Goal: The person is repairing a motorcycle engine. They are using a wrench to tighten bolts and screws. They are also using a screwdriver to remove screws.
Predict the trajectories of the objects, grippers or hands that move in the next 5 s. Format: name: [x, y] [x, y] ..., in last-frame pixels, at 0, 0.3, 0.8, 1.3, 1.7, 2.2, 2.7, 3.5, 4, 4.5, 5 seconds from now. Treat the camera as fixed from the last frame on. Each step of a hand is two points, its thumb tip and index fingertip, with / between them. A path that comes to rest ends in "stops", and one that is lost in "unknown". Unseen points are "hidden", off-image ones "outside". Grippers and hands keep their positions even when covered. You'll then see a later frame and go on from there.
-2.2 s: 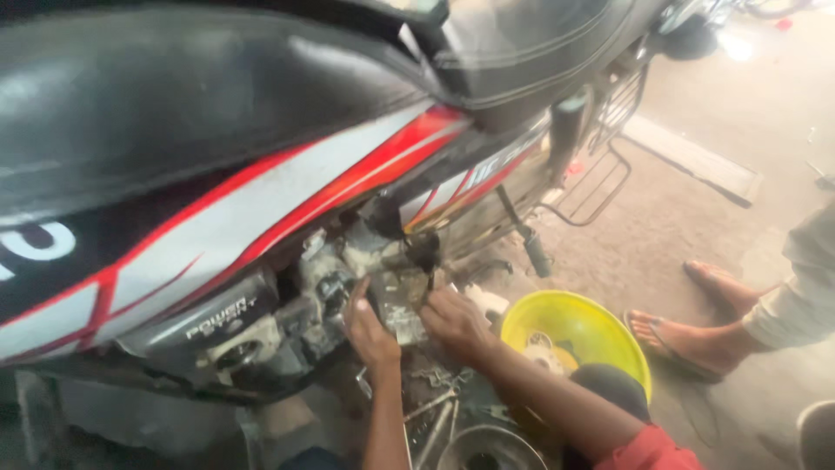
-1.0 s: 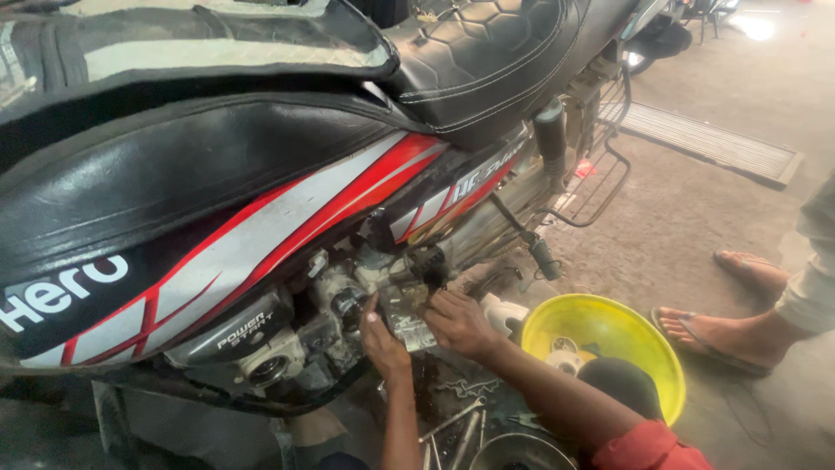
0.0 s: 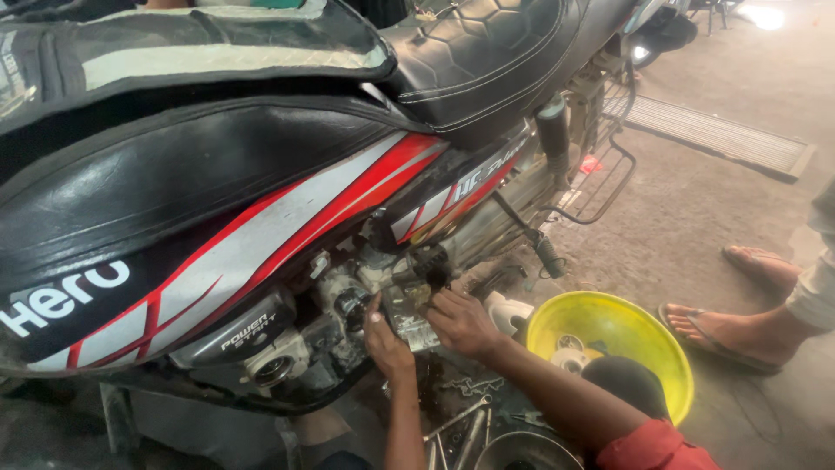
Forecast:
metal engine side cover: [408, 317] [408, 314] [408, 313] [405, 318] [393, 331] [399, 330] [406, 328] [411, 321] stops
left hand: [373, 313]/[381, 293] [374, 313]/[380, 293] [376, 312]/[379, 290] [368, 313]/[378, 290] [397, 315]/[377, 305] [381, 335]/[375, 312] [373, 326]/[381, 308] stops
right hand: [431, 319]/[425, 312] [431, 316]/[424, 310] [433, 319]/[431, 314] [431, 326]/[426, 317] [415, 346]/[406, 332] [416, 345]/[406, 331] [432, 331]/[432, 322] [441, 302]/[451, 299] [438, 297]/[447, 294] stops

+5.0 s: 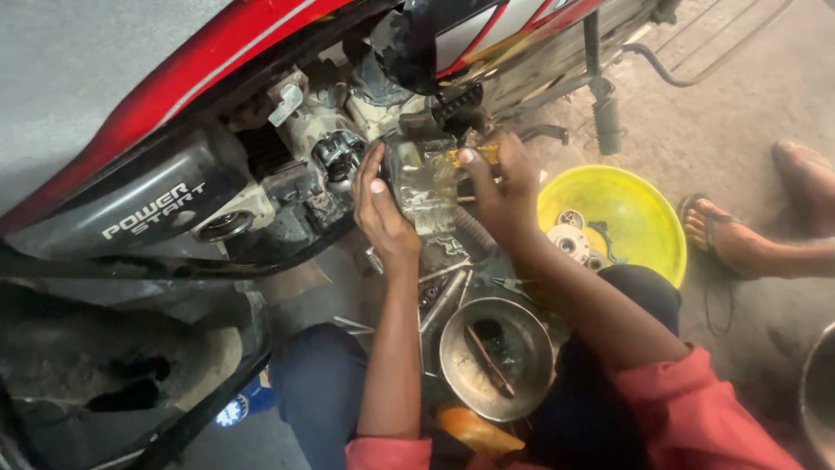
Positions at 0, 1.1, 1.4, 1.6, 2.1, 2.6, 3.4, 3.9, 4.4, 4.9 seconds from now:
metal engine side cover: [424, 183] [422, 182] [405, 154] [408, 166] [424, 179] [427, 174] [431, 180] [516, 140] [551, 126] [515, 128]
small yellow scraper blade: [472, 155] [464, 164] [405, 184] [422, 175] [451, 169] [470, 152] hidden hidden hidden hidden
left hand: [374, 179]/[381, 146] [372, 181]/[379, 147] [364, 192]/[373, 155] [368, 191]/[378, 145] [382, 186]/[391, 141] [388, 182]/[390, 140] [406, 169]/[408, 142] [499, 157]/[480, 124] [531, 153]/[503, 115] [518, 137]/[487, 100]
right hand: [467, 151]/[480, 151] [458, 162]/[456, 177] [409, 182]/[414, 185] [421, 180]/[425, 183] [466, 167]/[462, 171] [484, 150]/[476, 164] [481, 165]/[475, 162] [570, 125]/[540, 111] [602, 123]/[572, 106] [551, 130]/[517, 123]

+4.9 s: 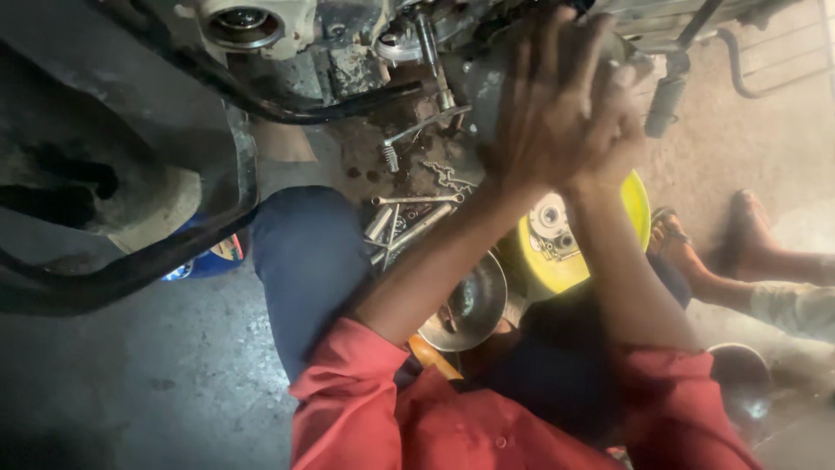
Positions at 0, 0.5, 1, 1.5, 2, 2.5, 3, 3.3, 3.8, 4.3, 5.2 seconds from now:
metal engine side cover: [600, 65] [514, 88] [482, 83] [457, 87] [474, 87] [486, 75] [459, 102] [456, 94] [473, 105] [466, 102] [495, 98]
small yellow scraper blade: hidden hidden hidden [520, 91] [513, 108] [524, 109] [514, 105] [505, 102] [506, 106] [511, 106] [513, 111]
left hand: [615, 73]/[594, 16] [483, 61]/[504, 16] [423, 48]/[447, 33] [415, 45]/[443, 43] [477, 67]/[440, 21] unknown
right hand: [629, 86]/[596, 63] [580, 85]/[568, 95] [539, 91]/[532, 108] [516, 89]/[500, 88] [509, 103]/[501, 100] [524, 100]/[513, 97] [510, 98]/[507, 94] [502, 95]/[496, 90] [510, 98]/[502, 84] [512, 105]/[516, 83] [520, 116]/[514, 109]

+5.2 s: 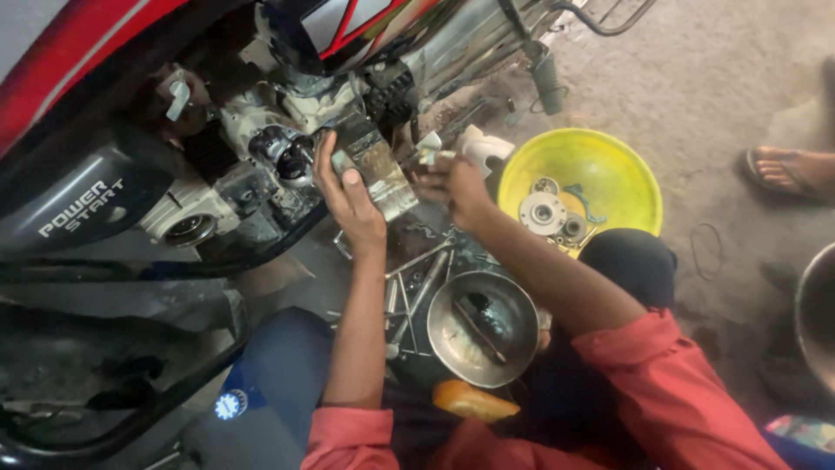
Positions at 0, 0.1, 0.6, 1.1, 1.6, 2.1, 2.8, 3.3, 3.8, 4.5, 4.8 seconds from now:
metal engine side cover: [372, 170] [375, 169] [366, 150] [381, 142] [374, 152] [375, 168] [368, 156] [369, 161] [372, 164] [367, 157] [367, 154]
small yellow scraper blade: [431, 155] [445, 143] [420, 108] [412, 110] [415, 136] [418, 156] hidden hidden [424, 130] hidden hidden
left hand: [349, 168]/[332, 135] [349, 166]/[332, 133] [335, 136]/[324, 106] [330, 142]/[336, 111] [319, 144]/[346, 119] [327, 152]/[352, 128] [374, 149]/[317, 101] [360, 150]/[319, 110] [356, 160]/[319, 117] [347, 140]/[320, 108] [350, 137]/[319, 107]
right hand: [436, 156]/[432, 153] [443, 143]/[439, 141] [421, 119]/[428, 111] [404, 135]/[407, 127] [430, 142]/[432, 137] [421, 148]/[415, 141] [405, 147]/[388, 144] [423, 135]/[412, 128] [424, 137]/[427, 128] [395, 134]/[403, 125] [403, 142]/[410, 127]

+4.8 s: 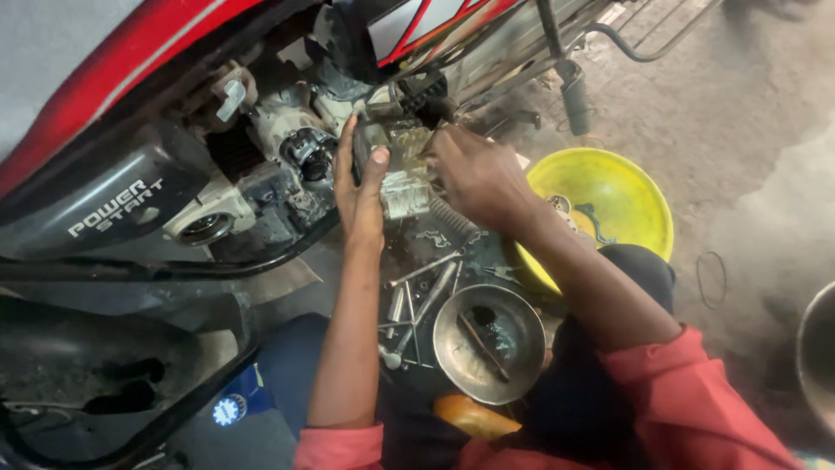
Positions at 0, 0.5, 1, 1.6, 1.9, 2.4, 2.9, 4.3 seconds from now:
metal engine side cover: [398, 170] [397, 171] [389, 161] [375, 163] [368, 157] stops
left hand: [385, 152]/[352, 117] [383, 153]/[352, 120] [373, 148]/[351, 117] [352, 134]/[334, 108] [339, 119]/[312, 87] [340, 128]/[314, 98] [354, 138]/[338, 117] [352, 144]/[339, 120]
right hand: [437, 161]/[446, 147] [440, 158]/[446, 149] [421, 159]/[428, 158] [413, 151]/[417, 155] [403, 159]/[409, 165] [416, 161]/[419, 156] [413, 189]/[401, 165] [415, 190]/[408, 172]

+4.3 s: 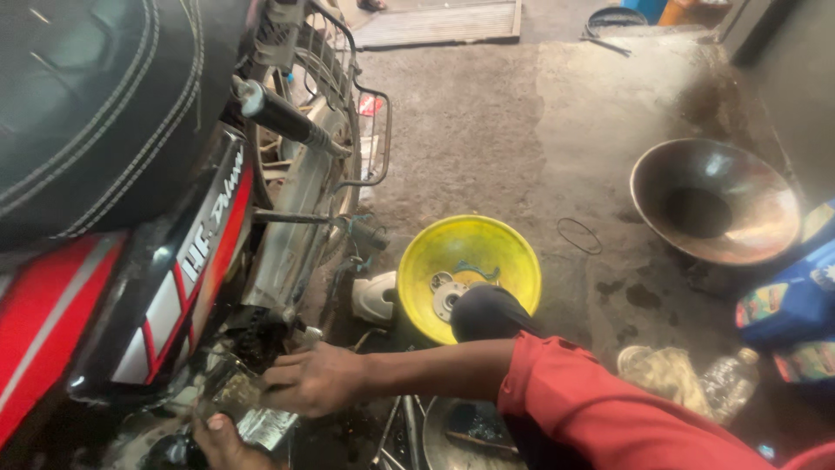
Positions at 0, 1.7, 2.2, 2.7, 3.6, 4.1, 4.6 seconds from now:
right hand: [286, 405]/[268, 400] [611, 121]/[614, 113] [570, 180]/[579, 169] [586, 323]/[584, 330] [578, 359]/[563, 379] [572, 359]/[562, 376] [567, 302]/[554, 308]

